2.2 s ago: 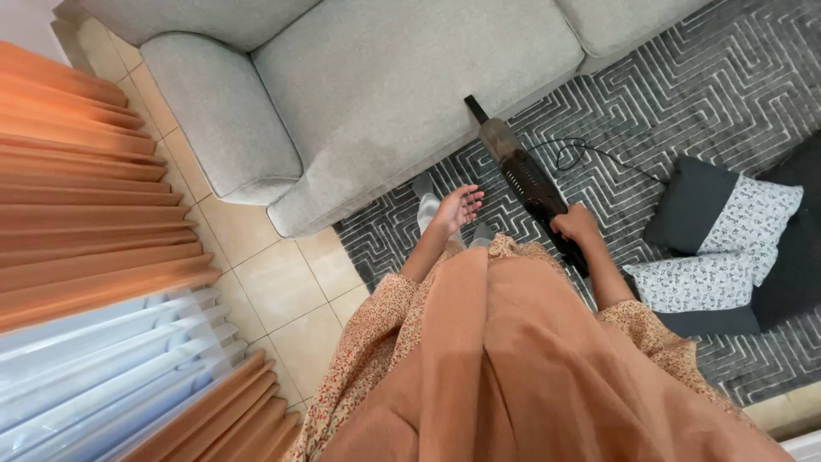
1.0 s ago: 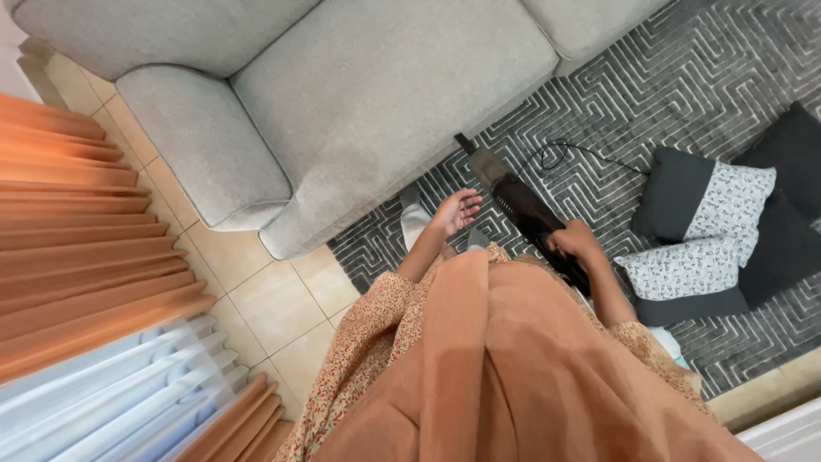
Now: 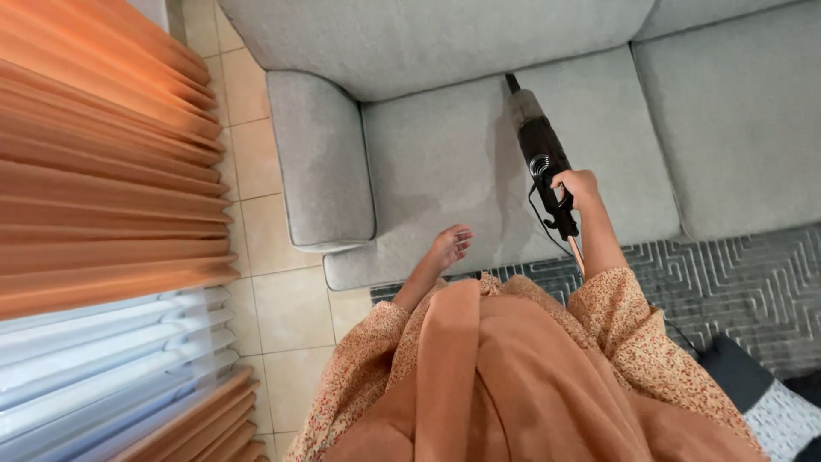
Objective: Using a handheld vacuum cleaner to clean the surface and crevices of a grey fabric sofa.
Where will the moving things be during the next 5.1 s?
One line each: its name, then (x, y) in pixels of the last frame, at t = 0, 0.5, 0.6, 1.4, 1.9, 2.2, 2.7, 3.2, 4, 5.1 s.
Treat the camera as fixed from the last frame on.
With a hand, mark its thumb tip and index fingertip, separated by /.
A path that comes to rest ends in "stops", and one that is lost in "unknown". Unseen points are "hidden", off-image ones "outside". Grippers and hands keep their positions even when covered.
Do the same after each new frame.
black handheld vacuum cleaner: (541, 149) (558, 144) (555, 148) (535, 188) (529, 197) (524, 201) (521, 203) (525, 208) (524, 218) (538, 245)
left hand: (461, 226)/(468, 228) (460, 226)/(468, 229) (461, 225)/(469, 229) (462, 226)/(468, 229) (458, 226)/(466, 230) (456, 227)/(463, 229) (456, 234)/(465, 237) (453, 240)/(461, 241) (461, 241)/(470, 243) (484, 254)/(491, 257)
right hand: (554, 181)/(561, 183) (567, 179)/(570, 183) (564, 189)/(567, 193) (543, 233)/(546, 239) (540, 243)/(543, 248) (535, 247)/(538, 251) (535, 249)/(538, 254) (538, 251)/(541, 256) (537, 261)/(540, 265) (552, 296)/(556, 296)

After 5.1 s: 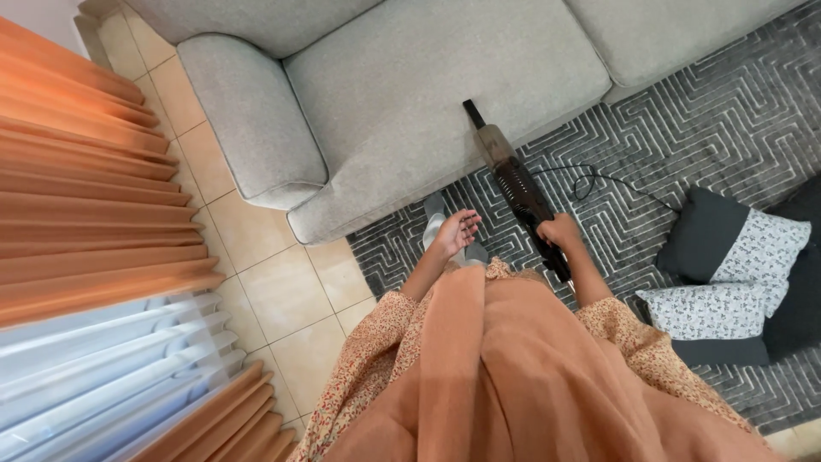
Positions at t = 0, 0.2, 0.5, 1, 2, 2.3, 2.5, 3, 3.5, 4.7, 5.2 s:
black handheld vacuum cleaner: (517, 186) (521, 188) (521, 196) (523, 214) (521, 233) (521, 234) (516, 195) (479, 92) (480, 64) (481, 100) (477, 113)
left hand: (467, 210)/(475, 211) (468, 210)/(476, 211) (467, 211)/(476, 214) (463, 211)/(471, 213) (453, 213)/(461, 215) (443, 205)/(453, 208) (439, 195)/(449, 197) (431, 178)/(440, 178) (424, 174)/(434, 173) (430, 168)/(439, 167) (427, 168)/(435, 168)
right hand: (543, 233)/(547, 231) (549, 238)/(553, 237) (549, 247)/(554, 245) (553, 263)/(557, 260) (549, 280)/(553, 278) (557, 288)/(562, 284) (551, 248)/(554, 249) (505, 133)/(509, 134) (501, 96)/(507, 100) (503, 143)/(508, 148) (501, 157)/(507, 161)

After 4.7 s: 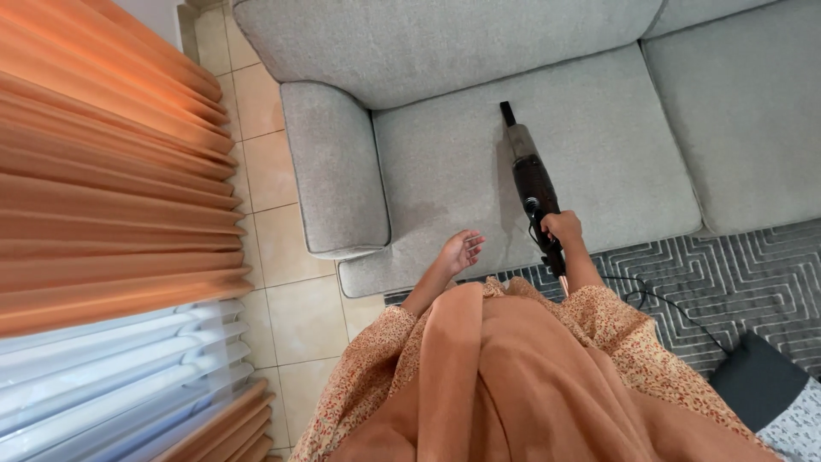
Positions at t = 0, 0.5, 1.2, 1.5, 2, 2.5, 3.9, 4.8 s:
black handheld vacuum cleaner: (532, 181) (526, 192) (519, 200) (521, 200) (522, 199) (520, 206) (525, 224) (529, 243)
left hand: (471, 231)/(479, 232) (468, 230)/(476, 231) (462, 221)/(470, 223) (460, 222)/(470, 223) (455, 230)/(462, 231) (454, 240)/(464, 240) (462, 248)/(472, 251) (467, 257)/(478, 261)
right hand: (545, 225)/(548, 230) (540, 237)/(545, 242) (532, 245)/(536, 250) (535, 244)/(538, 248) (536, 238)/(539, 244) (534, 247)/(538, 251) (538, 270)/(542, 274) (545, 294)/(548, 297)

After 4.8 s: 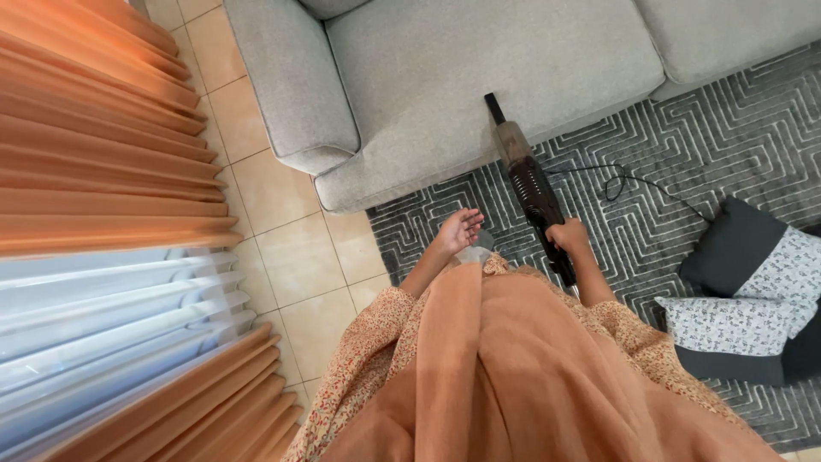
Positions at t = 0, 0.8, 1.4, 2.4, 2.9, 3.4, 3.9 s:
black handheld vacuum cleaner: (530, 184) (533, 174) (542, 175) (550, 198) (533, 104) (529, 4) (528, 2)
left hand: (466, 207)/(478, 210) (468, 219)/(478, 219) (469, 221)/(481, 221) (469, 210)/(478, 209) (450, 192)/(460, 191) (438, 156)/(445, 155) (435, 146)/(443, 145)
right hand: (551, 234)/(554, 236) (553, 221)/(557, 221) (562, 222)/(565, 225) (581, 244)/(586, 245) (556, 151)/(559, 152) (542, 36)/(550, 40) (546, 38)/(550, 41)

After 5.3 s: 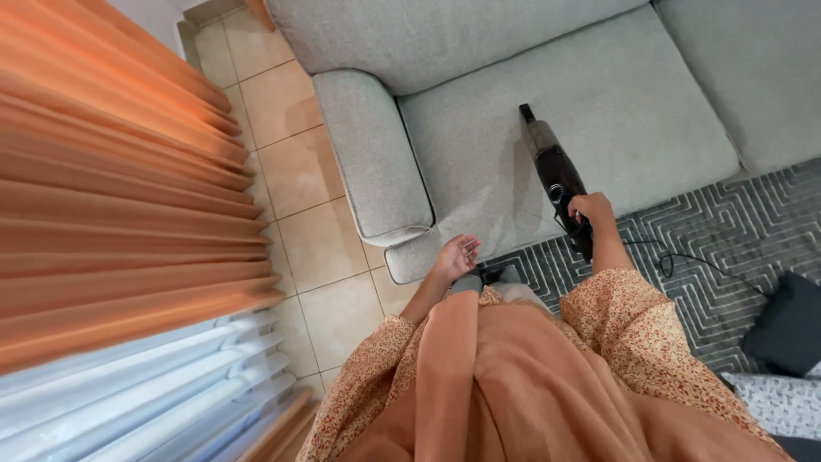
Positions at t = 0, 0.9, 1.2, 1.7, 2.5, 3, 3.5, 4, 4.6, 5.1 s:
black handheld vacuum cleaner: (558, 172) (558, 203) (561, 210) (567, 221) (569, 250) (559, 274) (566, 296) (574, 313) (565, 299) (528, 184)
left hand: (465, 235)/(474, 236) (497, 242)/(507, 245) (502, 244)/(512, 247) (516, 251)/(526, 253) (518, 270)/(528, 273) (507, 278)/(517, 283) (499, 289)/(507, 296) (506, 282)/(517, 287) (490, 290)/(501, 294) (467, 257)/(476, 260)
right hand: (572, 211)/(576, 215) (571, 247)/(575, 250) (576, 256)/(580, 259) (583, 268)/(587, 271) (586, 303)/(590, 303) (576, 330)/(579, 326) (586, 352)/(589, 349) (594, 369)/(597, 368) (594, 368)/(595, 366) (549, 230)/(552, 232)

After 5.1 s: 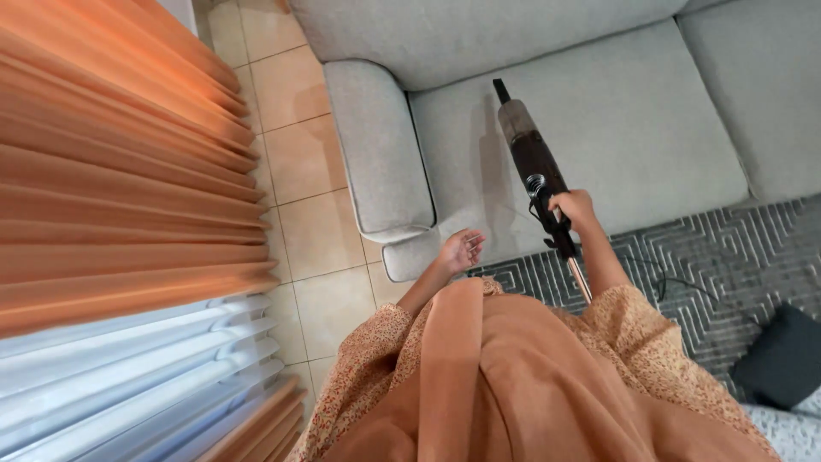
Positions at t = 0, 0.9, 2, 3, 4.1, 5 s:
black handheld vacuum cleaner: (534, 159) (526, 162) (505, 197) (506, 204) (505, 211) (510, 228)
left hand: (470, 228)/(479, 231) (448, 223)/(456, 226) (445, 223)/(454, 225) (448, 232)/(458, 236) (455, 237)/(467, 240) (466, 251)/(476, 256)
right hand: (551, 204)/(555, 207) (538, 202)/(541, 208) (515, 244)/(519, 248) (517, 248)/(520, 251) (519, 258)/(523, 261) (526, 277)/(531, 279)

